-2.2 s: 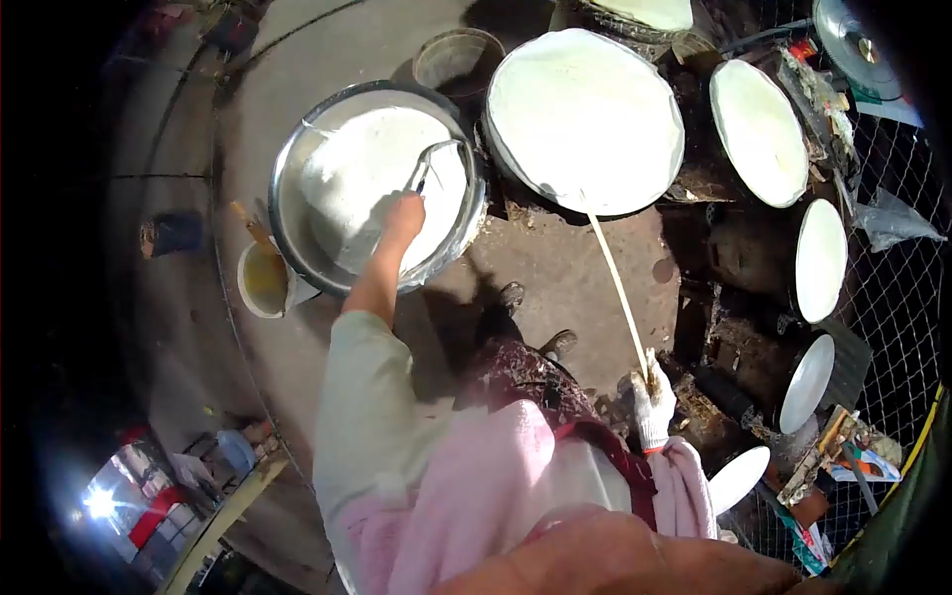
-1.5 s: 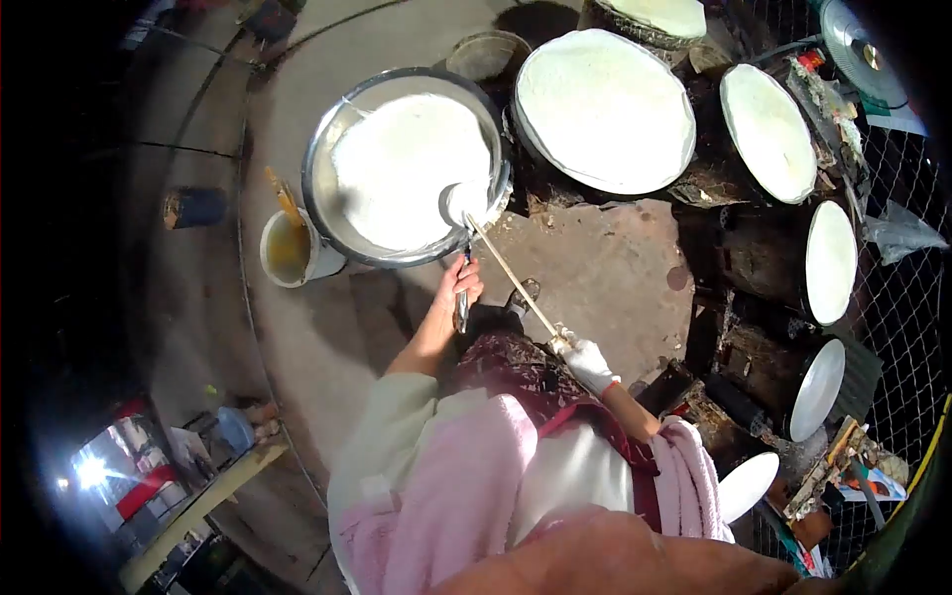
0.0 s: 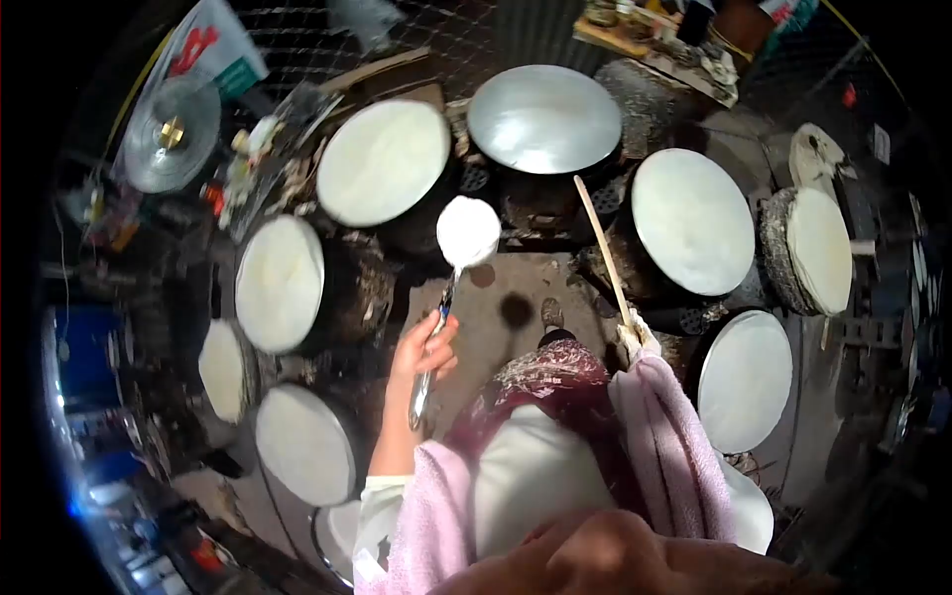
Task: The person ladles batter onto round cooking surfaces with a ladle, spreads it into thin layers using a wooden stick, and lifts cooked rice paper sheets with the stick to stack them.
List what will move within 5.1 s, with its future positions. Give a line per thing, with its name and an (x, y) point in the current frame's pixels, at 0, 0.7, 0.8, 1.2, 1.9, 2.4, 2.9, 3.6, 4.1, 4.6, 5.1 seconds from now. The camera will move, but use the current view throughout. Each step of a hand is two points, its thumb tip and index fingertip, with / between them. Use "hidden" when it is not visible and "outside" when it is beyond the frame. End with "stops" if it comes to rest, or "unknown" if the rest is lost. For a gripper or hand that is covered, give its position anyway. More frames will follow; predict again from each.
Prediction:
metal ladle with blue handle: (448, 297) (573, 90) (563, 87) (490, 60) (421, 104) (422, 109) (424, 119) (427, 132) (430, 135) (456, 117) (482, 161)
long flat wooden stick: (607, 260) (610, 118) (606, 121) (597, 107) (551, 91) (565, 87) (580, 81) (540, 103) (549, 102) (563, 97) (561, 135)
left hand: (429, 315)/(451, 328) (574, 90)/(577, 102) (566, 95)/(564, 104) (494, 81)/(488, 72) (427, 121)/(428, 126) (432, 125)/(434, 130) (436, 134)/(437, 141) (441, 144)/(440, 152) (438, 149)/(434, 156) (457, 131)/(449, 133) (462, 184)/(461, 179)
right hand: (619, 331)/(628, 315) (609, 164)/(624, 161) (600, 165)/(614, 166) (587, 144)/(601, 147) (576, 127)/(581, 128) (593, 121)/(596, 121) (605, 114)/(604, 116) (593, 118)/(588, 118) (604, 111)/(598, 112) (609, 114)/(604, 114) (610, 155)/(604, 152)

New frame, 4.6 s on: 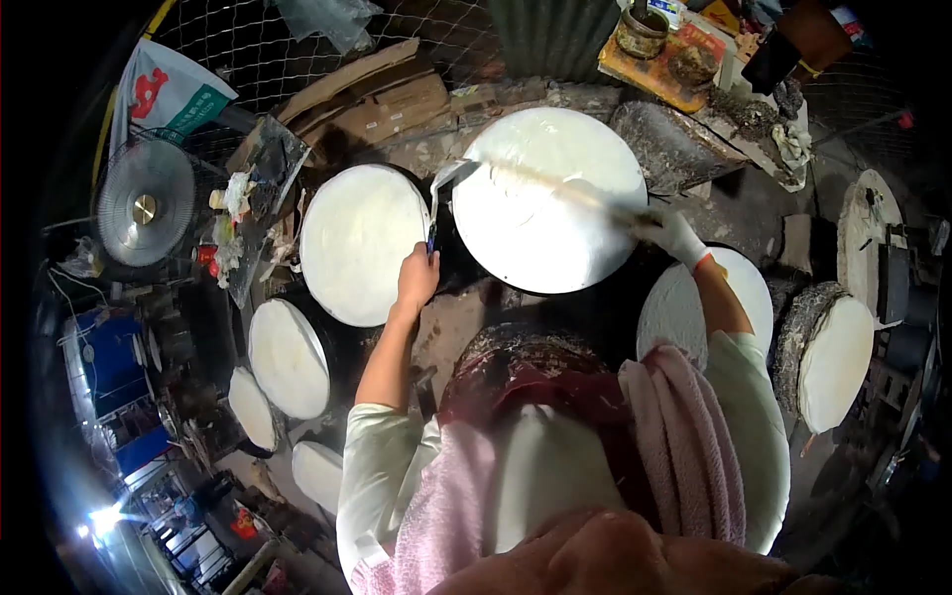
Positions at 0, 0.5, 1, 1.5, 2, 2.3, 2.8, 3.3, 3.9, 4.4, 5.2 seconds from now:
metal ladle with blue handle: (433, 231) (466, 300) (360, 289) (366, 312) (412, 330) (424, 329) (413, 331) (446, 322) (527, 193) (510, 241) (428, 325)
long flat wooden stick: (573, 193) (561, 265) (478, 226) (518, 241) (581, 235) (558, 266) (610, 167) (604, 252) (597, 249) (565, 253) (546, 261)
left hand: (435, 254)/(427, 256) (444, 334)/(442, 325) (366, 320)/(369, 314) (375, 344)/(377, 341) (425, 360)/(426, 357) (436, 360)/(436, 357) (426, 368)/(424, 364) (458, 357)/(457, 354) (531, 214)/(526, 223) (519, 258)/(519, 264) (414, 340)/(431, 346)
right hand: (629, 232)/(625, 221) (615, 311)/(611, 293) (479, 286)/(490, 289) (538, 309)/(550, 315) (602, 300)/(610, 304) (592, 318)/(601, 316) (622, 212)/(641, 197) (608, 324)/(613, 308) (609, 326)/(613, 316) (561, 332)/(564, 322) (582, 324)/(585, 313)

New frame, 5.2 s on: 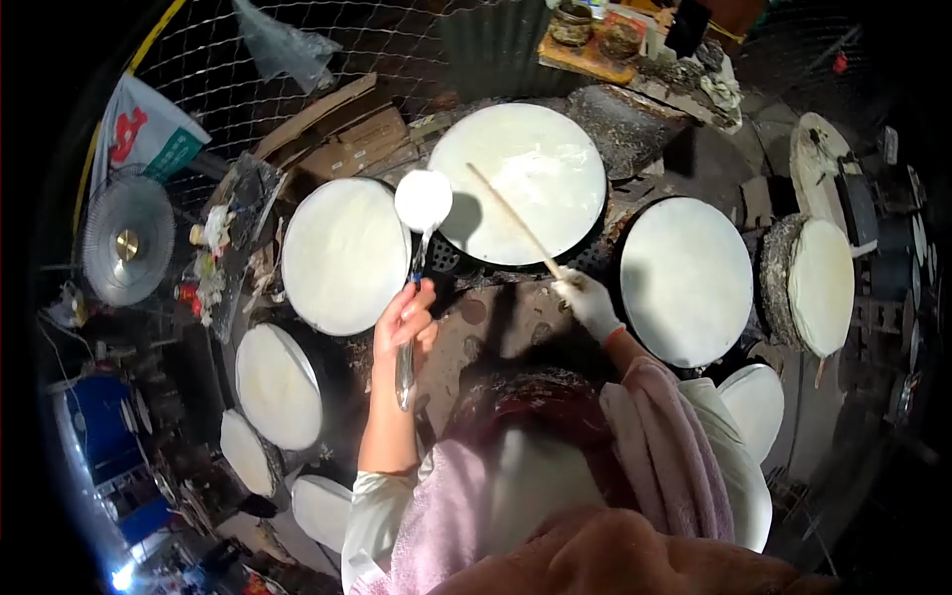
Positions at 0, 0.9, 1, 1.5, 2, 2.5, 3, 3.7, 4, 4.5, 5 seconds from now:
metal ladle with blue handle: (418, 268) (323, 527) (327, 536) (329, 568) (340, 587) outside outside outside outside (298, 555) (242, 395)
long flat wooden stick: (521, 228) (429, 316) (370, 337) (249, 339) (215, 336) (169, 437) (205, 517) (269, 504) (277, 525) (295, 411) (263, 348)
round white rice paper sheet: (278, 387) (278, 387) (278, 387) (281, 389) (290, 378) (239, 417) (183, 458) (245, 457) stops
left hand: (406, 288)/(424, 286) (333, 539)/(338, 531) (337, 547)/(343, 540) (344, 581)/(340, 570) outside/(340, 586) outside outside outside outside (307, 560)/(310, 555) (249, 393)/(257, 401)
right hand: (566, 280)/(567, 271) (473, 359)/(474, 348) (413, 379)/(413, 364) (265, 355)/(272, 349) (247, 344)/(243, 331) (184, 436)/(177, 430) (194, 494)/(192, 502) (259, 492)/(258, 493) (274, 500)/(265, 497) (332, 419)/(326, 401) (302, 360)/(296, 338)

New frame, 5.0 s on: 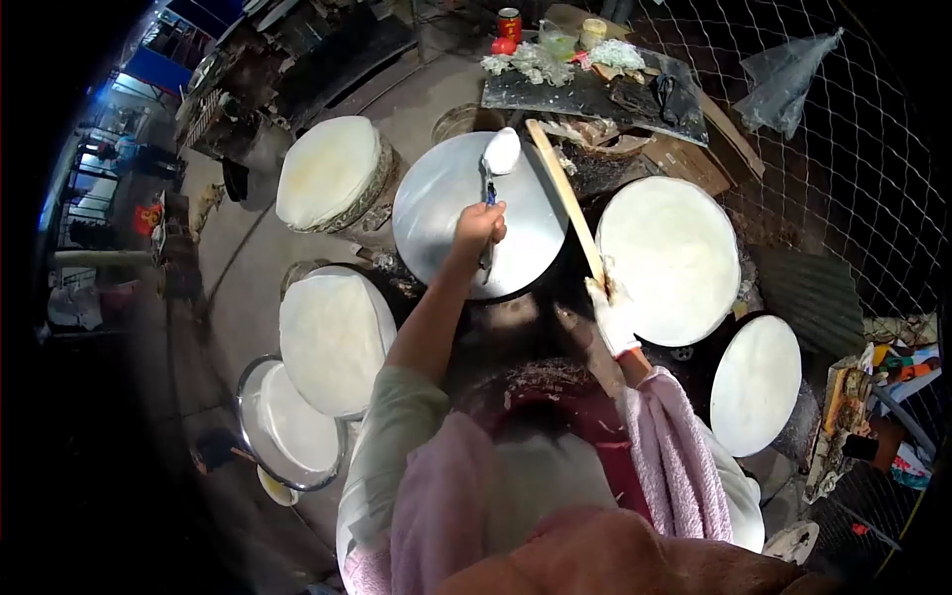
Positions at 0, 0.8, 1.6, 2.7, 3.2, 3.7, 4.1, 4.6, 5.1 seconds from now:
metal ladle with blue handle: (491, 193) (383, 188) (329, 306) (355, 334) (367, 318) (399, 292) (441, 329) (330, 375) (340, 392)
long flat wooden stick: (571, 211) (522, 221) (475, 212) (482, 175) (468, 207) (478, 222) (525, 238) (471, 258) (503, 237)
left hand: (502, 206)/(497, 224) (406, 212)/(390, 202) (349, 331)/(353, 326) (376, 348)/(381, 353) (381, 331)/(379, 332) (405, 319)/(398, 319) (431, 362)/(427, 361) (342, 398)/(344, 394) (356, 412)/(361, 412)
right hand: (593, 284)/(608, 262) (528, 256)/(539, 248) (498, 250)/(499, 248) (536, 195)/(528, 190) (532, 201)/(520, 198) (540, 222)/(532, 221) (554, 294)/(548, 294) (479, 304)/(486, 303) (516, 287)/(528, 293)

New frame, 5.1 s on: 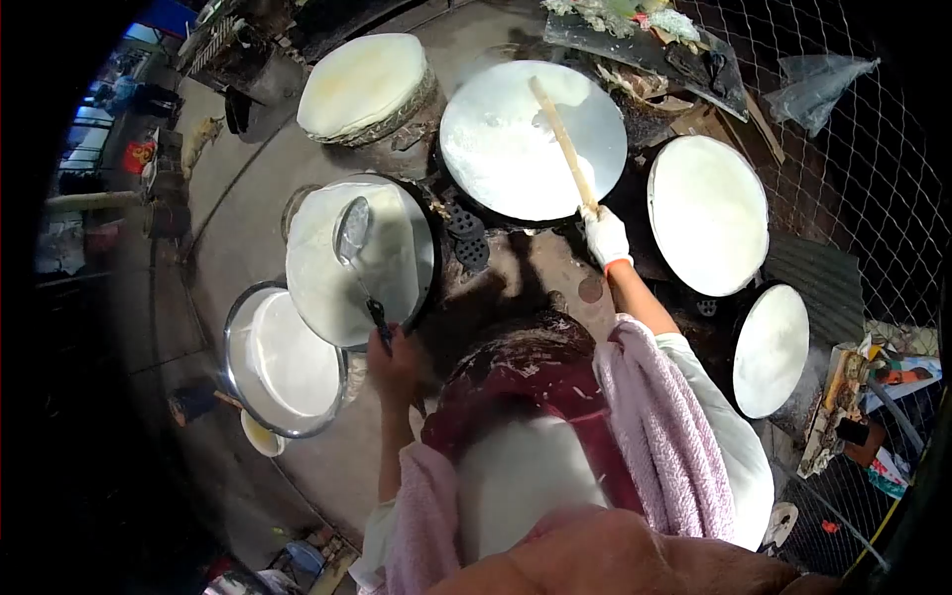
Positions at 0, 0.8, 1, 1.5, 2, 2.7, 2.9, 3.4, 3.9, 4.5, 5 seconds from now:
metal ladle with blue handle: (373, 305) (444, 306) (452, 294) (444, 316) (452, 290) (484, 234) (497, 189) (537, 158) (502, 178) (308, 371) (283, 464)
long flat wooden stick: (570, 158) (597, 145) (578, 162) (596, 84) (623, 153) (602, 158) (608, 171) (589, 213) (577, 195) (462, 199) (347, 166)
left hand: (392, 330)/(396, 330) (468, 329)/(469, 328) (476, 320)/(473, 318) (480, 342)/(476, 340) (477, 312)/(477, 312) (505, 254)/(507, 260) (515, 205)/(512, 219) (546, 163)/(548, 168) (492, 182)/(485, 193) (318, 392)/(325, 384) (290, 476)/(292, 469)
right hand: (579, 208)/(586, 219) (624, 188)/(632, 197) (619, 199)/(624, 195) (606, 94)/(613, 75) (631, 200)/(632, 190) (634, 208)/(631, 204) (636, 209)/(634, 203) (599, 254)/(596, 246) (609, 224)/(600, 220) (524, 256)/(520, 249) (380, 220)/(380, 199)

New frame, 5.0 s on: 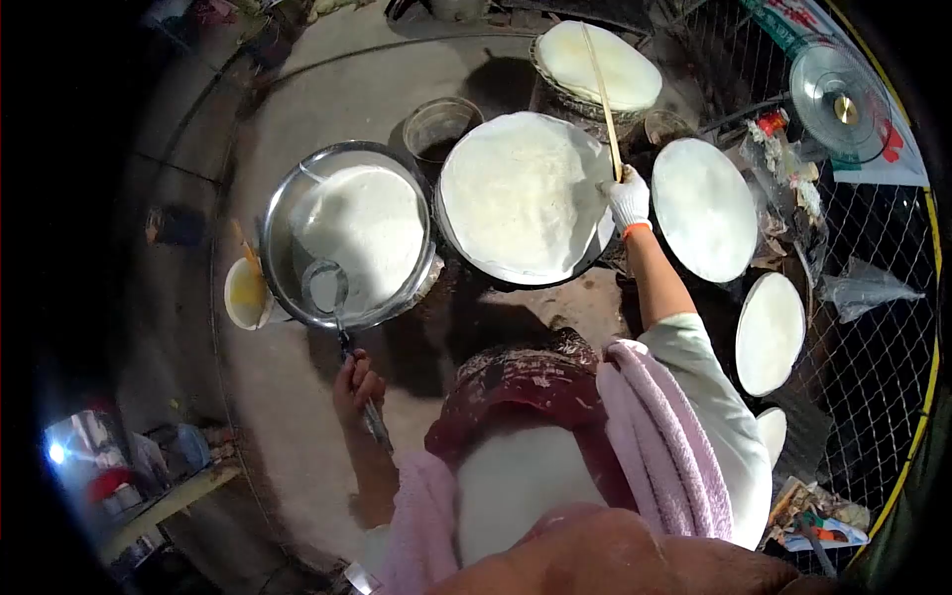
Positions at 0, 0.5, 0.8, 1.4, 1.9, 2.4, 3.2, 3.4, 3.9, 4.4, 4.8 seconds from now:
metal ladle with blue handle: (345, 339) (351, 319) (366, 301) (355, 300) (371, 270) (383, 265) (252, 337) (240, 254) (352, 185) (568, 181) (509, 168)
long flat wooden stick: (610, 126) (644, 17) outside (552, 76) (510, 184) (476, 306) (414, 362) (477, 281) (557, 274) (619, 211) (586, 202)
round white rice paper sheet: (524, 196) (582, 109) (641, 12) (598, 59) (600, 70) stops
left hand: (343, 358)/(358, 351) (350, 337)/(365, 326) (365, 319)/(377, 308) (357, 319)/(371, 312) (364, 290)/(362, 290) (379, 279)/(374, 292) (248, 350)/(261, 360) (236, 260)/(245, 265) (349, 181)/(361, 196) (572, 188)/(574, 203) (516, 194)/(505, 184)
right hand: (603, 184)/(610, 170) (636, 51)/(639, 40) outside (591, 82)/(583, 68) (551, 256)/(562, 234) (492, 379)/(509, 363) (459, 422)/(465, 401) (477, 388)/(497, 366) (544, 358)/(558, 348) (614, 283)/(634, 267) (581, 260)/(588, 255)

